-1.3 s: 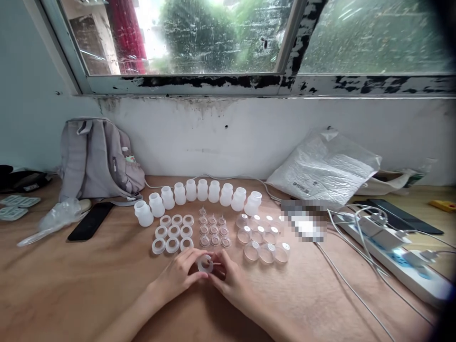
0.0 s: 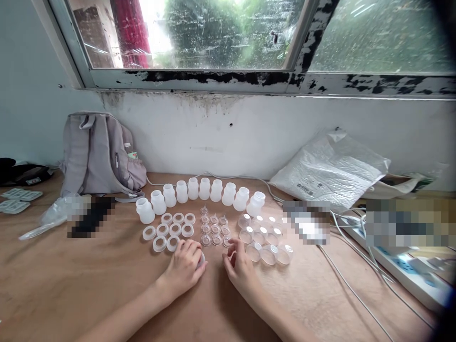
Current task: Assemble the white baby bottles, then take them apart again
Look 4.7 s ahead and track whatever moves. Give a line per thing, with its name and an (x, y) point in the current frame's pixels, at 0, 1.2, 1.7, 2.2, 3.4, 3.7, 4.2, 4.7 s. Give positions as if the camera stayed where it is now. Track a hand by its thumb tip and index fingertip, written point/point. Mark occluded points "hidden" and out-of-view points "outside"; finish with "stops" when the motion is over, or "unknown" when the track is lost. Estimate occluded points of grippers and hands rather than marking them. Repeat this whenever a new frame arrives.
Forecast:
white screw ring: (199, 259) hidden (214, 253) (205, 243) (203, 252) (204, 252) (211, 251) (210, 247)
clear silicone nipple: (229, 243) hidden (216, 252) (206, 243) hidden hidden hidden (212, 248)

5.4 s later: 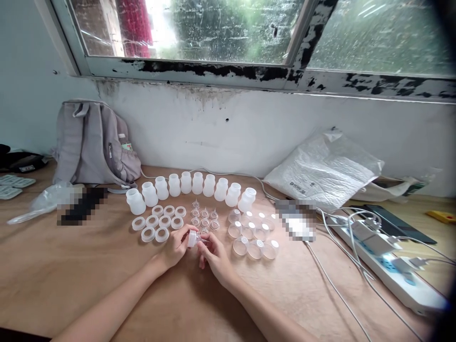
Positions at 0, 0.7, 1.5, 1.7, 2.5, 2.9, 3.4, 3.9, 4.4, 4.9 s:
white baby bottle: (136, 201) (136, 201) (185, 238) (183, 245) (182, 249) (179, 255) (178, 257) (182, 251) (180, 260) (182, 262)
white screw ring: (192, 238) (194, 242) (204, 234) (200, 240) (200, 243) (199, 243) (199, 245) (199, 245) (200, 253) (202, 255)
clear silicone nipple: (199, 239) (202, 244) (211, 237) (207, 239) (207, 241) (206, 241) (206, 244) (206, 243) (208, 250) (209, 253)
left hand: (191, 236)/(198, 234) (157, 210)/(153, 199) (186, 248)/(186, 230) (183, 252)/(185, 234) (185, 251)/(187, 243) (183, 243)/(185, 253) (183, 243)/(185, 255) (186, 253)/(186, 247) (186, 251)/(185, 258) (188, 257)/(185, 258)
right hand: (200, 242)/(199, 242) (204, 240)/(204, 254) (213, 237)/(212, 235) (211, 239)/(209, 239) (211, 238)/(211, 245) (211, 239)/(210, 243) (210, 241)/(212, 250) (202, 245)/(201, 239) (203, 248)/(202, 253) (208, 241)/(213, 255)

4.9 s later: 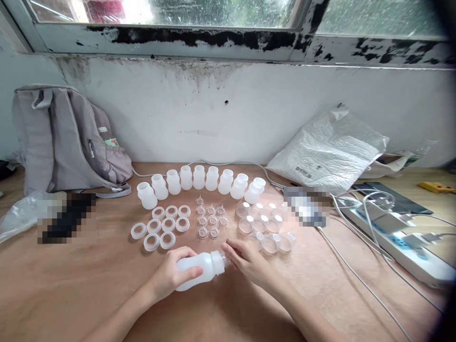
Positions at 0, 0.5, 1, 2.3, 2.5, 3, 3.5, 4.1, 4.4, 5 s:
white baby bottle: (195, 271) (196, 264) (198, 265) (197, 259) (199, 259) (196, 257) (198, 264) (201, 276) (202, 277) (197, 263)
white screw ring: (218, 262) (217, 260) (217, 258) (216, 255) (218, 255) (215, 249) (219, 255) (223, 268) (223, 268) (217, 252)
clear silicone nipple: (226, 259) (226, 257) (226, 255) (224, 253) (226, 252) (222, 246) (228, 252) (231, 265) (231, 265) (227, 248)
clear bottle cap: (254, 242) (254, 242) (254, 242) (259, 250) (257, 259) (237, 242) (230, 251) (232, 266) (232, 266) (227, 247)
left hand: (203, 268)/(199, 267) (204, 274)/(201, 256) (199, 272)/(200, 252) (199, 267)/(201, 245) (200, 268)/(202, 246) (198, 266)/(199, 244) (200, 273)/(201, 249) (207, 286)/(206, 264) (207, 287)/(207, 268) (204, 269)/(206, 254)
right hand: (224, 246)/(230, 260) (216, 254)/(213, 258) (215, 252)/(216, 256) (261, 247)/(252, 233) (261, 263)/(251, 249) (243, 230)/(244, 243) (231, 238)/(237, 253) (234, 245)/(237, 268) (233, 246)/(234, 268) (238, 236)/(232, 266)

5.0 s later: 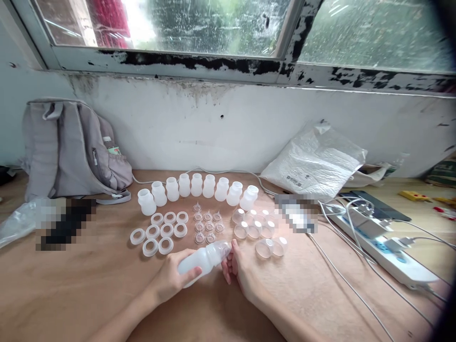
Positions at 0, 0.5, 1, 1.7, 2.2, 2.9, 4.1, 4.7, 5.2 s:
white baby bottle: (195, 265) (119, 206) (131, 211) stops
white screw ring: (213, 254) (106, 195) (126, 201) stops
white screw ring: (166, 246) (166, 246) (166, 246) (166, 245) (183, 249) (201, 258) (207, 261) (205, 269) (204, 259)
clear silicone nipple: (222, 250) (99, 191) (123, 196) stops
clear silicone nipple: (210, 237) (210, 237) (210, 237) (209, 239) (202, 258) (204, 257) (207, 263) (205, 270) (204, 262)
clear bottle cap: (222, 250) (101, 192) (124, 198) stops
left hand: (201, 270)/(203, 257) (130, 210)/(123, 202) (141, 218)/(120, 204) (171, 246)/(166, 247) (187, 254)/(187, 251) (206, 268)/(209, 249) (206, 256)/(206, 258) (202, 261)/(201, 265) (202, 255)/(205, 254)
right hand: (232, 240)/(227, 269) (222, 243)/(218, 256) (219, 246)/(216, 260) (215, 244)/(213, 241) (209, 262)/(206, 255) (216, 250)/(210, 247) (208, 253)/(207, 256) (205, 258)/(208, 263) (207, 256)/(208, 258)

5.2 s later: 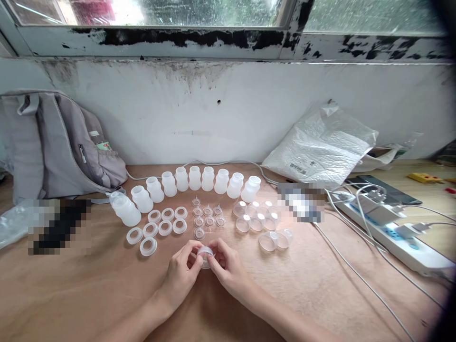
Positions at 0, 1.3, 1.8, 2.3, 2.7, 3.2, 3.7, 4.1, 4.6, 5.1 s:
right hand: (207, 255)/(208, 257) (206, 257)/(209, 253) (206, 259)/(210, 255) (206, 259)/(208, 255) (206, 259)/(207, 255) (206, 259)/(207, 256) (208, 251)/(210, 248) (207, 252)/(209, 250) (205, 255)/(208, 255) (206, 256)/(208, 256)

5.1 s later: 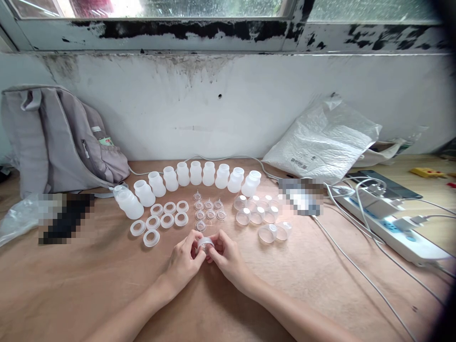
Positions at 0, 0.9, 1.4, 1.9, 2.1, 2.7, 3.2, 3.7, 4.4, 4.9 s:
white baby bottle: (145, 193) (145, 193) (145, 193) (145, 193) (145, 193) (145, 193) (147, 194) (177, 235) (190, 236) (193, 243)
white screw ring: (206, 243) (205, 249) (199, 241) (199, 243) (199, 242) (204, 238) (203, 239) (204, 229) (208, 230) (208, 235)
clear silicone nipple: (207, 247) (207, 251) (206, 242) (206, 244) (206, 243) (212, 238) (210, 240) (211, 232) (215, 231) (216, 232)
left hand: (202, 248)/(204, 244) (204, 245)/(203, 247) (199, 236)/(202, 236) (198, 234)/(206, 243) (200, 236)/(206, 242) (164, 203)/(153, 187) (152, 194)/(149, 193) (180, 239)/(184, 235) (193, 243)/(191, 219) (195, 250)/(198, 226)
right hand: (207, 246)/(209, 246) (207, 243)/(212, 248) (210, 240)/(211, 250) (210, 243)/(217, 262) (211, 240)/(217, 261) (216, 235)/(222, 250) (213, 236)/(218, 251) (217, 234)/(215, 242) (220, 232)/(215, 233) (219, 235)/(217, 231)

